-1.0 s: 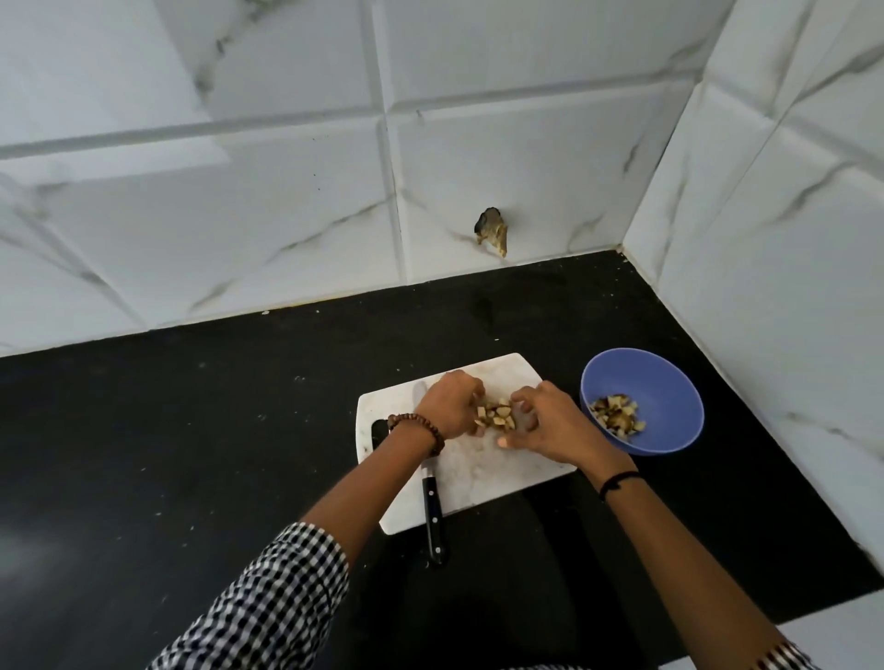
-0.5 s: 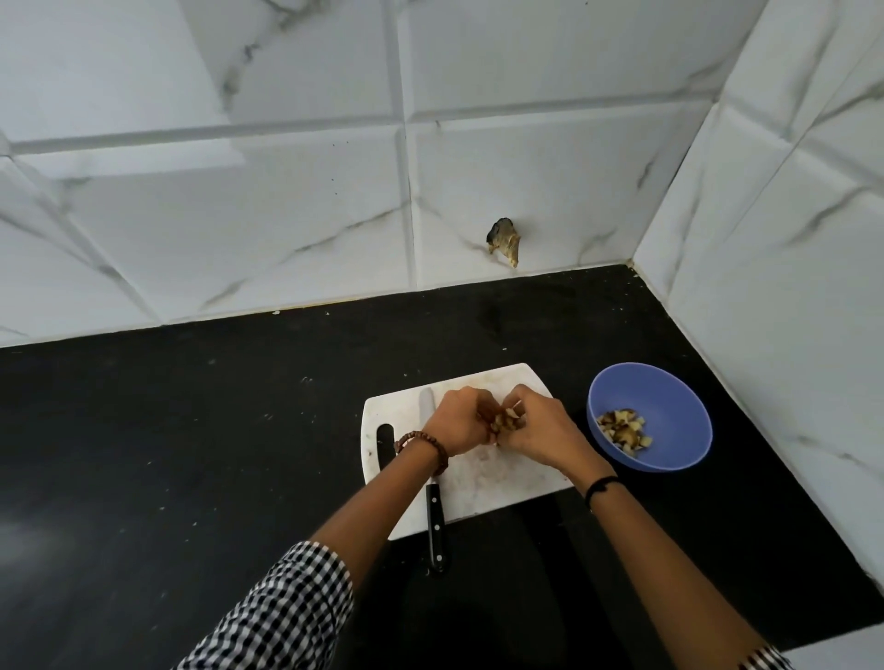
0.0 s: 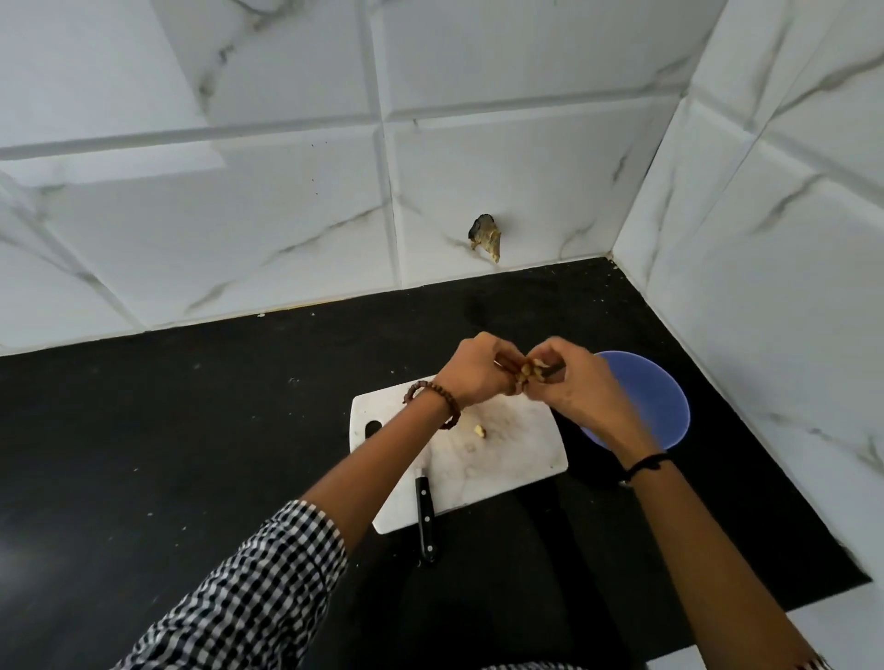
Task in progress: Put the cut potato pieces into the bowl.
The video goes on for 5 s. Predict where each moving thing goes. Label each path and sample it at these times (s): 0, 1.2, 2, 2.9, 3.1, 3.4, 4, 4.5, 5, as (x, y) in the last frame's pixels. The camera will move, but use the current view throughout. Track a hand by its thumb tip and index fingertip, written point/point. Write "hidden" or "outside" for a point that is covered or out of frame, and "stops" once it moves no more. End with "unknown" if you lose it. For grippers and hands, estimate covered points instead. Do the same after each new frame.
single small potato piece: (481, 431) (481, 431) (492, 415) hidden hidden hidden hidden hidden hidden
black-handled kitchen knife: (421, 477) (421, 477) (421, 477) (421, 477) (421, 477) (421, 477) (462, 509) (527, 482) (518, 503)
left hand: (517, 386)/(527, 370) (475, 402)/(482, 391) (476, 415)/(491, 410) (532, 397)/(536, 396) (471, 412)/(477, 412) (397, 436)/(406, 424) (428, 443)/(434, 436) (451, 449)/(459, 442) (433, 467)/(443, 458)
right hand: (522, 387)/(526, 362) (500, 414)/(498, 394) (495, 414)/(493, 406) (545, 396)/(547, 388) (482, 421)/(483, 414) (406, 478)/(428, 465) (477, 445)/(486, 451) (521, 444)/(531, 439) (526, 455)/(541, 454)

